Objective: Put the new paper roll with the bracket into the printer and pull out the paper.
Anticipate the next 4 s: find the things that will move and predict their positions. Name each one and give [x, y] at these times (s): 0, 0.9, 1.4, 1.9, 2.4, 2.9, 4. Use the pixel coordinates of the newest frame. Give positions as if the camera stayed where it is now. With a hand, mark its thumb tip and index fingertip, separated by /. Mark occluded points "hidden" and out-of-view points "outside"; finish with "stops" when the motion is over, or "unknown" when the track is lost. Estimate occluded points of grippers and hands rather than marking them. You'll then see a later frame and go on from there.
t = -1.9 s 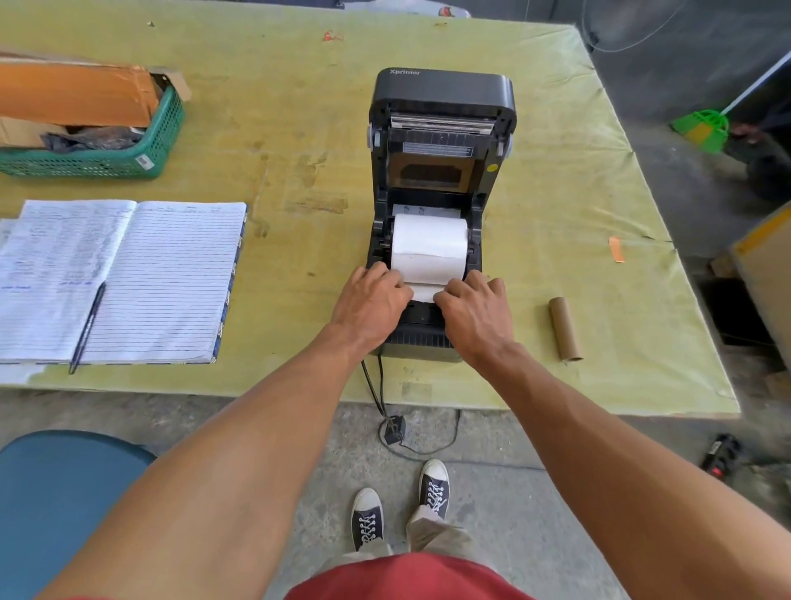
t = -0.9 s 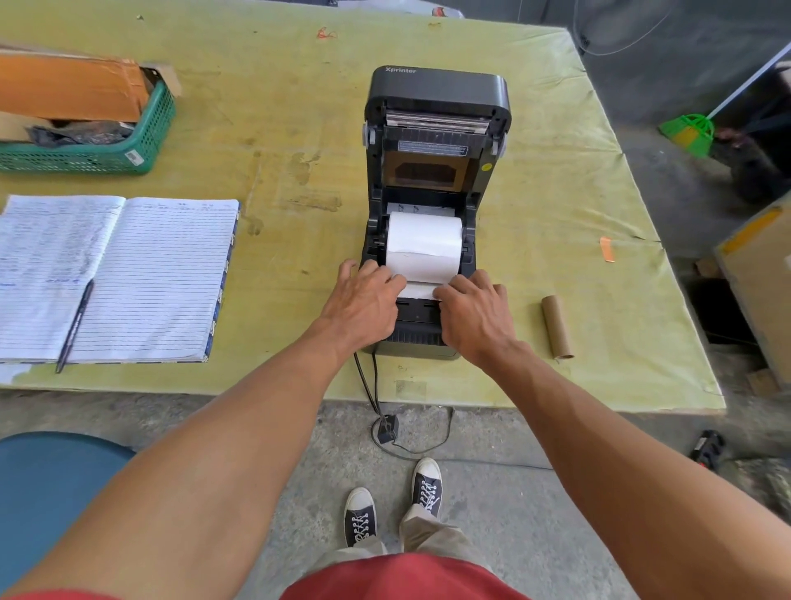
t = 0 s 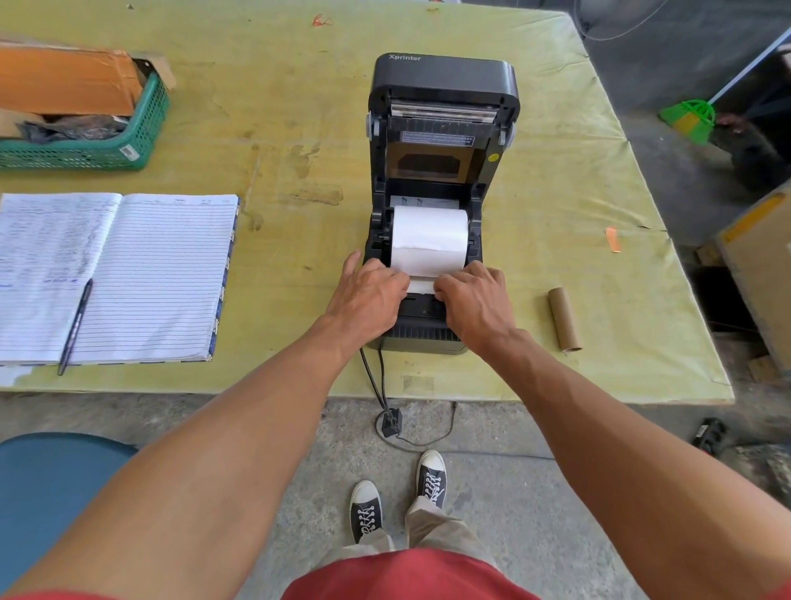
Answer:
white paper roll: [429, 244] [428, 244] [428, 243] [428, 247] [428, 250] [427, 252] [426, 261]
left hand: [395, 294]/[397, 297] [397, 289]/[399, 293] [395, 289]/[396, 290] [386, 303]/[388, 315] [378, 324]/[382, 336] [369, 319]/[384, 324] [384, 356]/[408, 323]
right hand: [454, 294]/[444, 293] [451, 295]/[443, 289] [450, 301]/[446, 292] [456, 318]/[449, 311] [461, 329]/[447, 320] [462, 338]/[449, 327] [450, 363]/[456, 363]

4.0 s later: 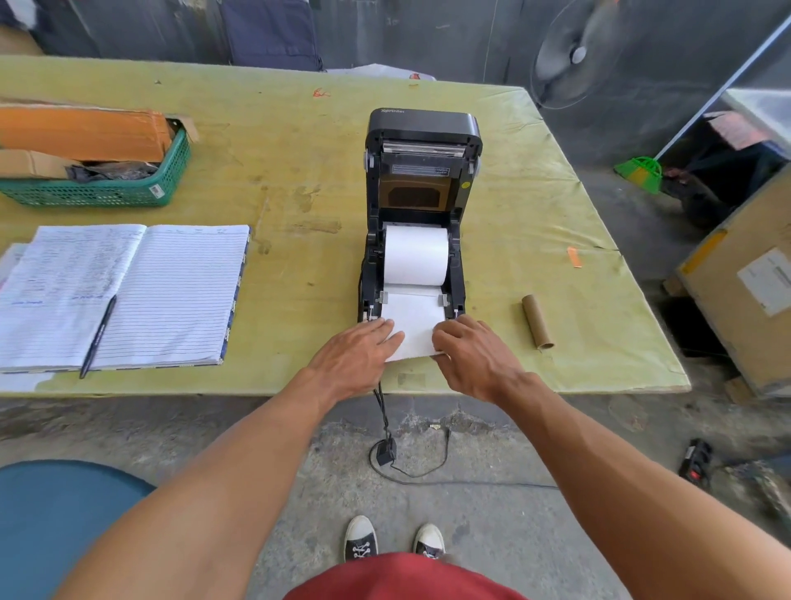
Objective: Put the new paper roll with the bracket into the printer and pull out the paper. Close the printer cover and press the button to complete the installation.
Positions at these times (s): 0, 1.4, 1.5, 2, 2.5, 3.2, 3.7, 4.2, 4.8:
white paper roll: [415, 266] [404, 259] [408, 255] [413, 362] stops
black printer cover: [421, 162] [421, 162] [421, 162] [424, 160] [418, 165] [418, 252] [416, 265] stops
left hand: [381, 347]/[402, 319] [378, 327]/[389, 329] [391, 333]/[393, 326] [392, 138]/[377, 171] [398, 121]/[381, 156] [373, 242]/[370, 273] [362, 290]/[358, 312] [366, 288]/[369, 311] [367, 289]/[364, 278]
right hand: [439, 349]/[444, 351] [439, 332]/[441, 328] [432, 336]/[440, 326] [483, 156]/[491, 177] [467, 134]/[469, 173] [467, 248]/[469, 289] [463, 289]/[469, 323] [462, 292]/[467, 324] [461, 294]/[469, 280]

